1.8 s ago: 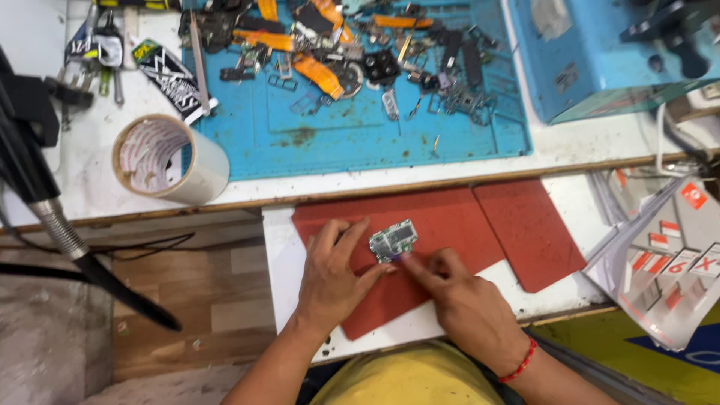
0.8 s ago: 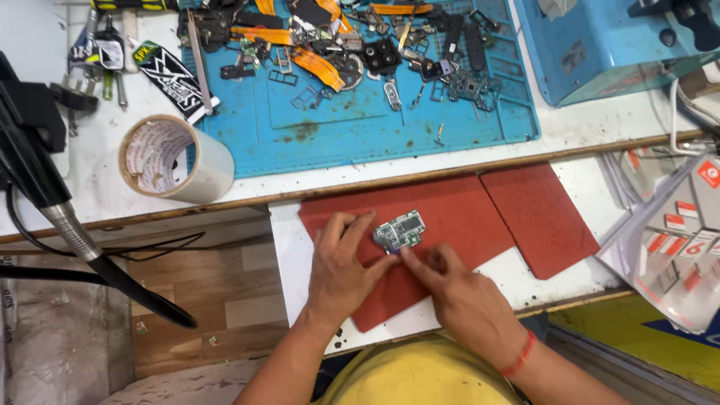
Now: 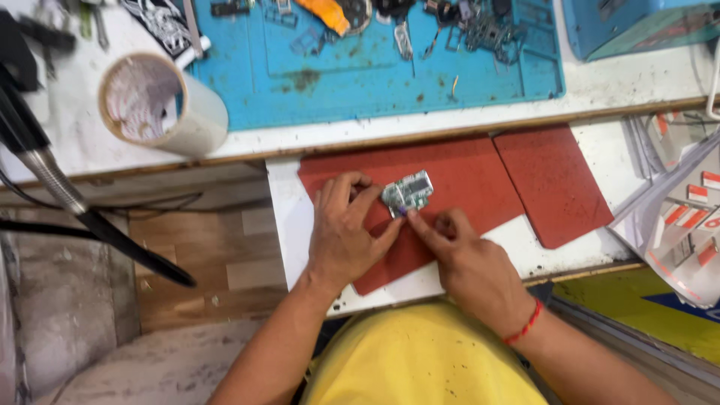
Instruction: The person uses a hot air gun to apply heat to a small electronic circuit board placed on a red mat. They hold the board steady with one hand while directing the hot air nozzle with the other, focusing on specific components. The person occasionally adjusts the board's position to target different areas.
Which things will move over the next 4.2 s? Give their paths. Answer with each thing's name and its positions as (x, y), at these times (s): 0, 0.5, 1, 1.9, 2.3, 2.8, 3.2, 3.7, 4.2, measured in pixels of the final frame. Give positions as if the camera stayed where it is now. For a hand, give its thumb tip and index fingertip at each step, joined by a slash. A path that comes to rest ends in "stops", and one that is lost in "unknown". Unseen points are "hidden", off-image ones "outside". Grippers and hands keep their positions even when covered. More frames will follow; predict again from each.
small green circuit board: (407, 192) (409, 193) (407, 199) (409, 194) (395, 184) stops
purple and teal toothbrush: (404, 210) (415, 209) (431, 180) (427, 205) (485, 172) (546, 171) stops
black hot air gun with hose: (11, 107) (11, 107) (11, 107) (11, 107) (11, 107) outside (330, 263) (355, 263) (313, 233)
left hand: (399, 223)/(382, 191) (401, 224)/(382, 192) (401, 228)/(379, 191) (402, 224)/(382, 195) (341, 206)/(314, 187) outside (302, 275)/(279, 240) (397, 312)/(361, 225) (334, 201)/(359, 199)
right hand: (452, 253)/(413, 213) (461, 250)/(420, 210) (465, 223)/(443, 183) (470, 251)/(431, 201) (506, 206)/(495, 173) (481, 213)/(492, 185) (407, 248)/(428, 201) (381, 271)/(382, 235) (492, 151)/(409, 170)

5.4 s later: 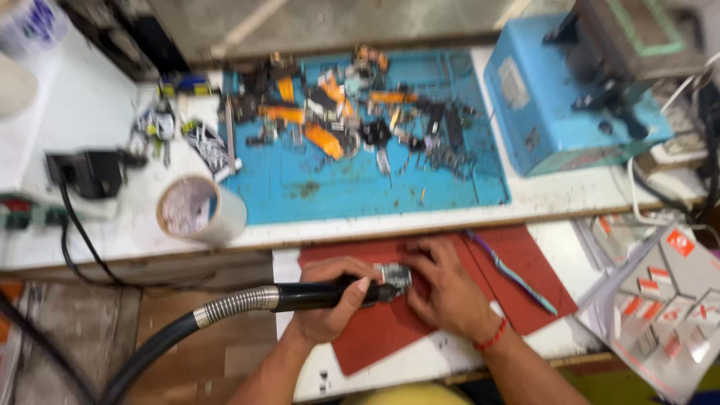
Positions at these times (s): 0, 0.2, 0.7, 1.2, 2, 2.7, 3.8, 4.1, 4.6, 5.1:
black hot air gun with hose: (335, 294) (312, 270) (319, 290) (315, 302) (320, 305) (320, 300) (320, 293) (323, 294) (332, 302) (340, 300)
left hand: (363, 281)/(369, 280) (343, 246)/(356, 249) (345, 279)/(359, 266) (338, 296)/(352, 275) (346, 295)/(358, 278) (344, 280)/(347, 262) (346, 276)/(345, 257) (348, 278)/(350, 261) (357, 296)/(363, 275) (362, 293)/(365, 275)

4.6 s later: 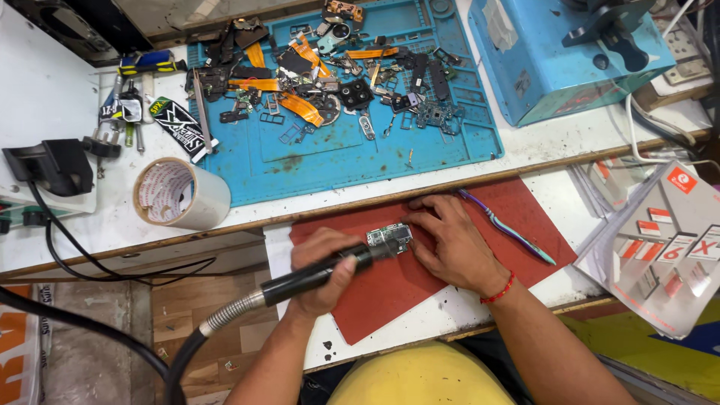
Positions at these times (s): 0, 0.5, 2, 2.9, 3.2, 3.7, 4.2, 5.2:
small green circuit board: (389, 239) (391, 236) (400, 258) (405, 247) (403, 246) (407, 244) (406, 246) (406, 254)
black hot air gun with hose: (323, 271) (332, 267) (325, 281) (320, 274) (327, 282) (312, 273) (324, 286) (317, 297)
left hand: (353, 263)/(358, 241) (358, 259)/(360, 241) (357, 265)/(358, 248) (347, 256)/(345, 240) (358, 274)/(361, 253) (338, 252)/(336, 236) (358, 277)/(362, 258) (349, 287)/(353, 268)
right hand: (414, 243)/(407, 220) (417, 241)/(409, 216) (426, 257)/(415, 234) (431, 252)/(422, 227) (421, 266)/(410, 227) (422, 262)/(413, 226) (421, 264)/(411, 230) (420, 271)/(406, 239)

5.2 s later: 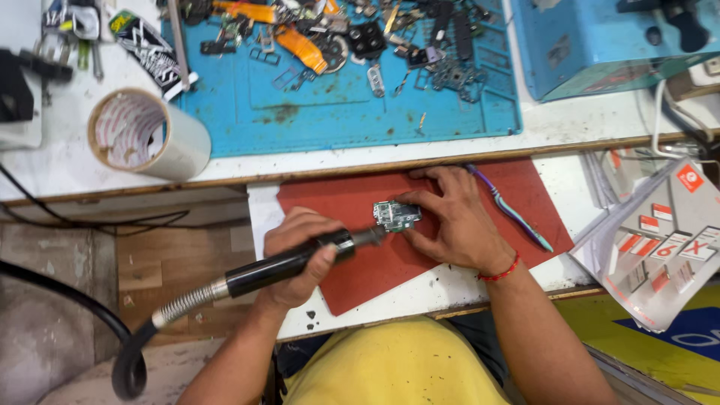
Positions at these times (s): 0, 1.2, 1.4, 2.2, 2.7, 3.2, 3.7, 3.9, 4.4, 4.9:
black hot air gun with hose: (299, 258) (300, 251) (305, 254) (309, 258) (317, 262) (305, 239) (310, 247) (306, 248) (313, 259) (307, 251)
left hand: (335, 249)/(340, 229) (334, 233)/(331, 213) (343, 242)/(345, 222) (352, 261)/(347, 231) (360, 270)/(351, 231) (345, 230)/(334, 206) (349, 237)/(338, 213) (344, 236)/(334, 211) (352, 253)/(346, 229) (340, 238)/(330, 215)
right hand: (409, 235)/(398, 201) (416, 216)/(406, 193) (416, 218)/(406, 194) (411, 219)/(404, 192) (410, 219)/(403, 191) (411, 217)/(403, 191) (413, 214)/(405, 190) (413, 216)/(406, 193) (409, 219)/(403, 193) (406, 230)/(400, 188)

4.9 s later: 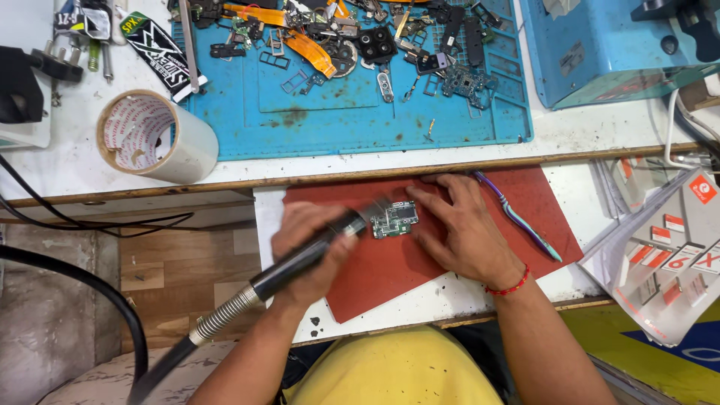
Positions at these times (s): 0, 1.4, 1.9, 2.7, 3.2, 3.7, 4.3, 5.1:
small green circuit board: (395, 219) (393, 220) (387, 226) stops
black hot air gun with hose: (316, 251) (307, 275) (310, 267) (309, 267) (310, 267) (304, 264) (299, 265) (307, 265)
left hand: (351, 239)/(340, 216) (348, 274)/(342, 244) (350, 264)/(341, 237) (350, 269)/(345, 239) (351, 269)/(345, 239) (341, 264)/(333, 234) (333, 262)/(331, 236) (348, 260)/(344, 238)
right hand: (415, 234)/(411, 192) (414, 224)/(411, 199) (411, 228)/(404, 204) (412, 228)/(405, 202) (411, 228)/(404, 202) (467, 281)/(465, 242) (520, 257)/(525, 223) (407, 233)/(403, 205)

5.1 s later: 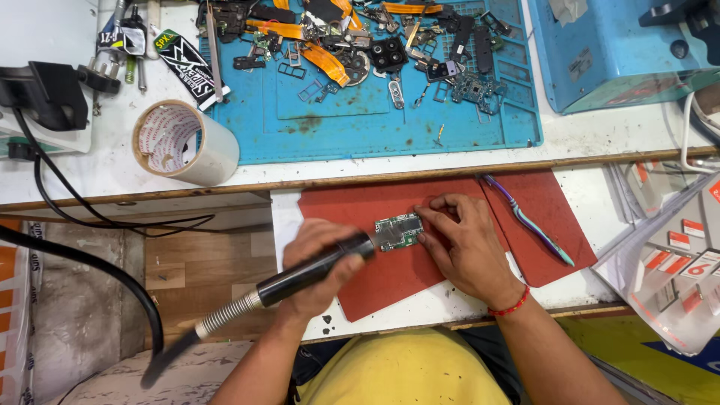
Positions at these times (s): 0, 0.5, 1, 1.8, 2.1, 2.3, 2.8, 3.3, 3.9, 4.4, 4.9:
small green circuit board: (398, 231) (413, 221) (415, 231) (417, 229) (417, 229) (416, 227) (414, 225) (410, 224) (408, 223) stops
right hand: (422, 237)/(418, 209) (436, 230)/(435, 205) (424, 251)/(420, 213) (548, 231)/(584, 195) (449, 242)/(455, 204) (422, 243)/(425, 207) (436, 236)/(427, 204) (433, 230)/(428, 204) (430, 233)/(424, 204) stops

